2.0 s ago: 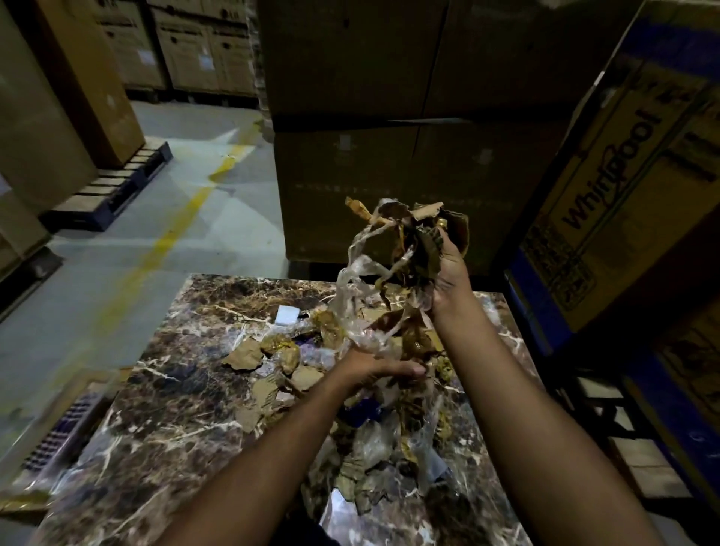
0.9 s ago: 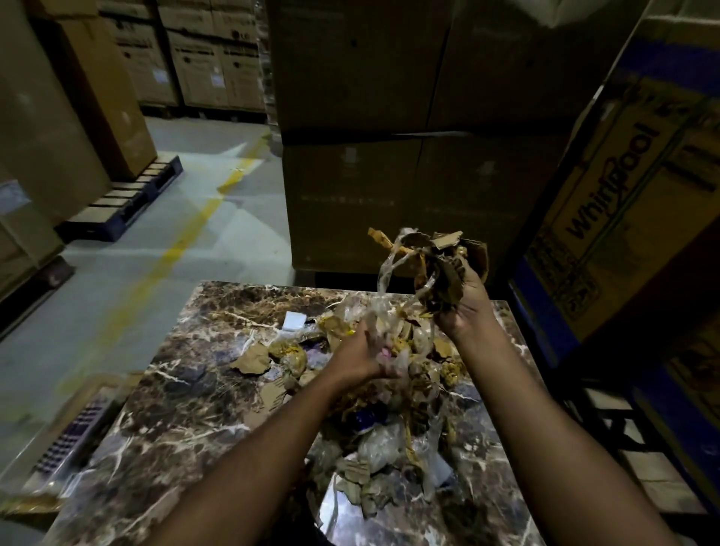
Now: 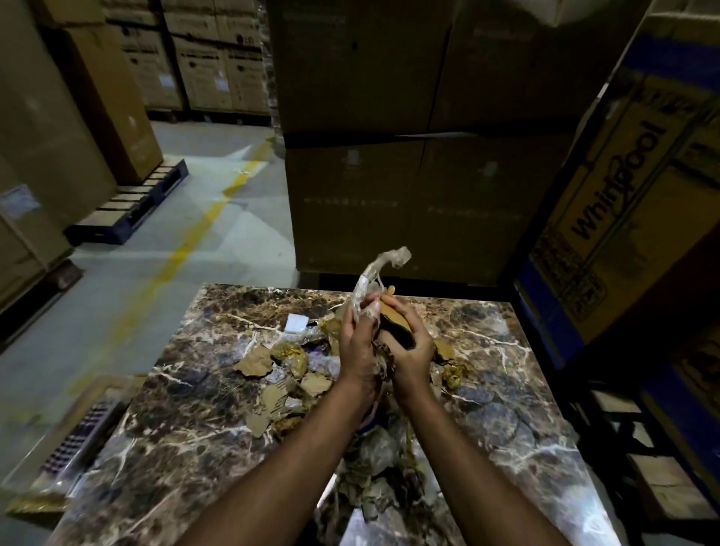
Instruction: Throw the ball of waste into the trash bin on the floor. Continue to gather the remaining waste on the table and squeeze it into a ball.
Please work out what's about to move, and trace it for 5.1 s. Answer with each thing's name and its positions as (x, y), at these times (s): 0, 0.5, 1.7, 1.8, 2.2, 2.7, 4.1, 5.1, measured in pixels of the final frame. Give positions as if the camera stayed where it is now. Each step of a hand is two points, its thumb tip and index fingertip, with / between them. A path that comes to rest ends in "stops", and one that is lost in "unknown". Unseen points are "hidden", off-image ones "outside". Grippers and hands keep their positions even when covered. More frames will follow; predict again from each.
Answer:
wad of cardboard scraps and clear plastic: (382, 321) (249, 372) outside outside outside outside hidden hidden
left hand: (381, 306)/(380, 300) (227, 350)/(240, 347) outside outside outside outside (187, 449)/(183, 409) (368, 386)/(363, 365)
right hand: (374, 326)/(380, 299) (245, 349)/(231, 343) outside outside outside outside (212, 427)/(219, 391) (392, 382)/(400, 370)

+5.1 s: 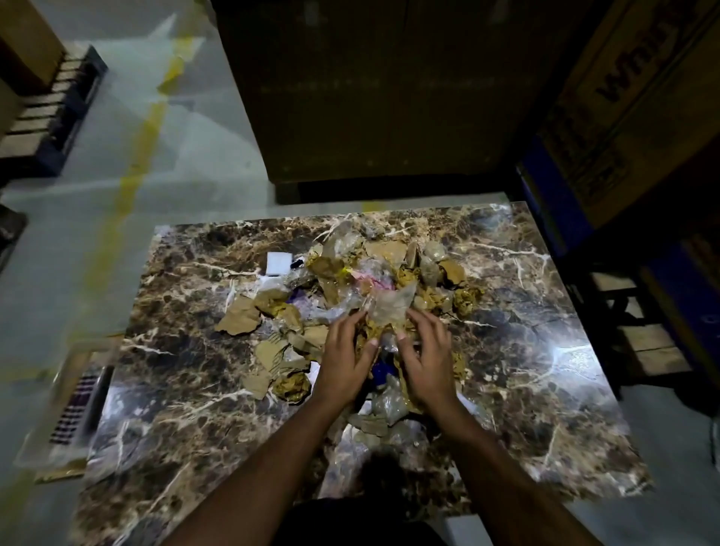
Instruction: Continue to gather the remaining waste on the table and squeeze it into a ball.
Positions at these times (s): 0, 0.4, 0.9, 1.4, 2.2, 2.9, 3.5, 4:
wad of crumpled brown tape and paper: (387, 321) (387, 321) (383, 315) (363, 314) (336, 316) (357, 301) (387, 273) (342, 294)
left hand: (374, 336)/(365, 310) (378, 314)/(376, 300) (372, 305)/(371, 285) (361, 307)/(355, 299) (333, 314)/(328, 294) (270, 268)/(345, 257) (315, 286)/(322, 268) (320, 289)/(324, 267)
right hand: (401, 330)/(408, 310) (387, 316)/(387, 303) (383, 312)/(388, 284) (358, 311)/(362, 286) (328, 333)/(344, 285) (313, 314)/(348, 284) (358, 254)/(367, 247) (356, 246)/(344, 258)

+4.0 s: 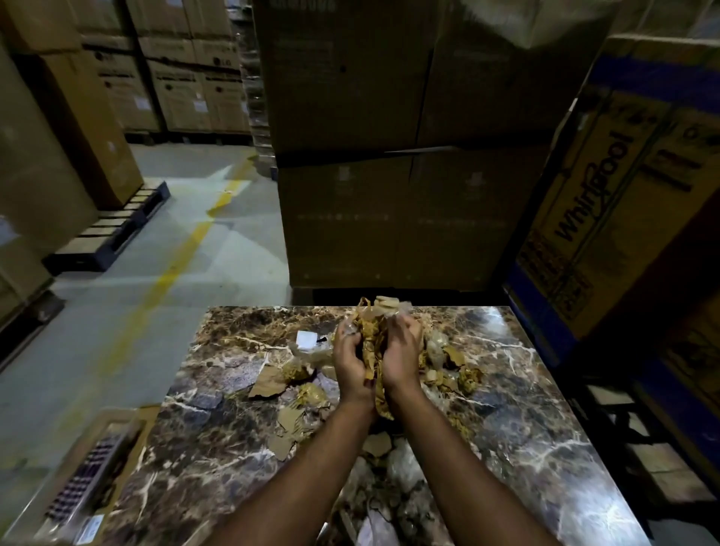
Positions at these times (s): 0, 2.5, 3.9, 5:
wad of crumpled brown tape and paper: (375, 343) outside outside outside
left hand: (357, 341)/(358, 329) outside outside outside
right hand: (390, 302)/(379, 315) outside outside outside

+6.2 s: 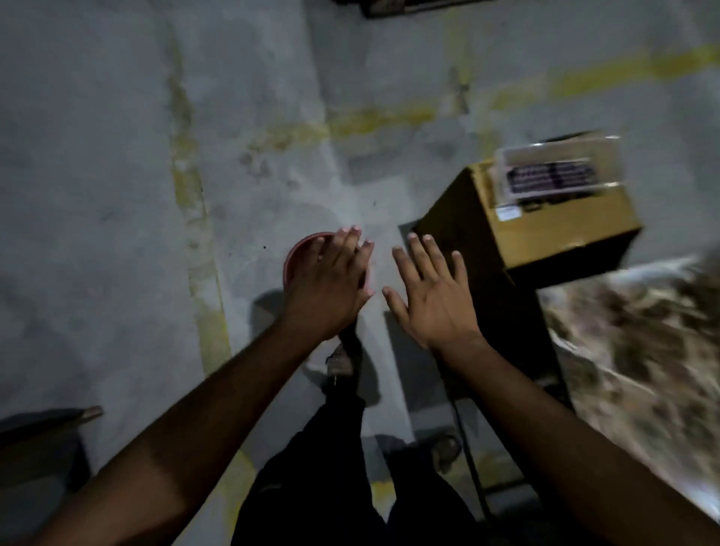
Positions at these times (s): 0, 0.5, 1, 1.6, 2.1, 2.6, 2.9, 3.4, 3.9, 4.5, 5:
left hand: (370, 288)/(364, 240) outside outside outside outside outside outside outside outside outside outside
right hand: (387, 285)/(400, 248) outside outside outside outside outside outside outside outside outside outside

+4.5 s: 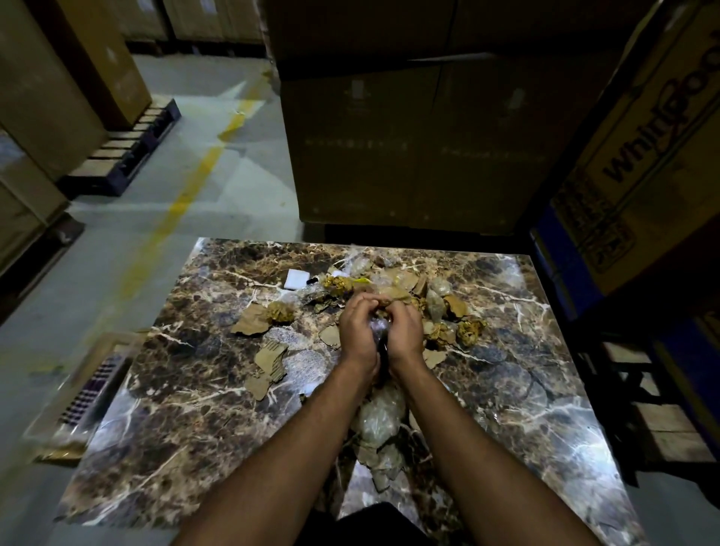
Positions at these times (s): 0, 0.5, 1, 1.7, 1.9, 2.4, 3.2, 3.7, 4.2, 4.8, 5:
wad of scraps with blue wrapper: (380, 322) (385, 317) (383, 310) (377, 305) (375, 302) (379, 303) (148, 427) outside outside outside outside
left hand: (374, 306)/(387, 301) (387, 294)/(376, 282) (376, 296)/(381, 295) (362, 285)/(380, 290) (359, 290)/(364, 291) (369, 292)/(369, 277) (123, 407)/(111, 385) outside outside outside outside
right hand: (389, 306)/(380, 305) (387, 286)/(374, 293) (383, 293)/(399, 273) (389, 277)/(373, 287) (388, 284)/(413, 260) (393, 284)/(373, 276) (134, 397)/(122, 383) outside outside outside outside

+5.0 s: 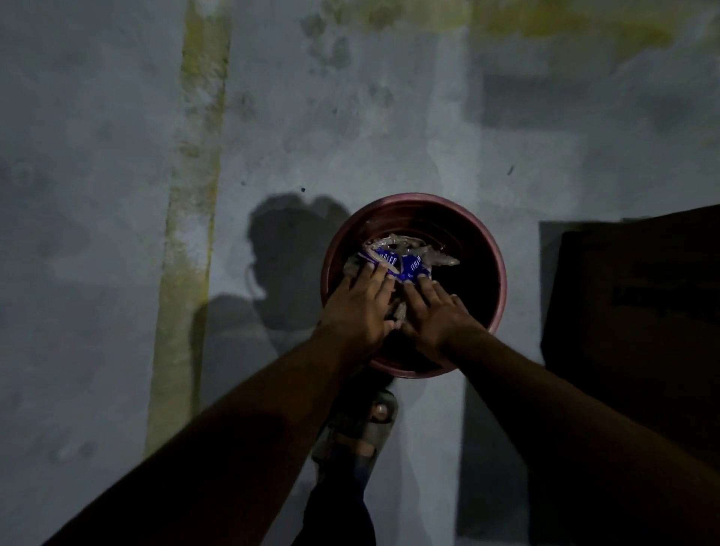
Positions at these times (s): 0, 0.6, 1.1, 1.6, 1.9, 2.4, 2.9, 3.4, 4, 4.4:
wad of scraps with blue wrapper: (397, 276) (410, 288) stops
left hand: (397, 319)/(390, 272) (496, 356)/(466, 260) unknown
right hand: (396, 316)/(406, 278) (538, 338)/(535, 257) unknown

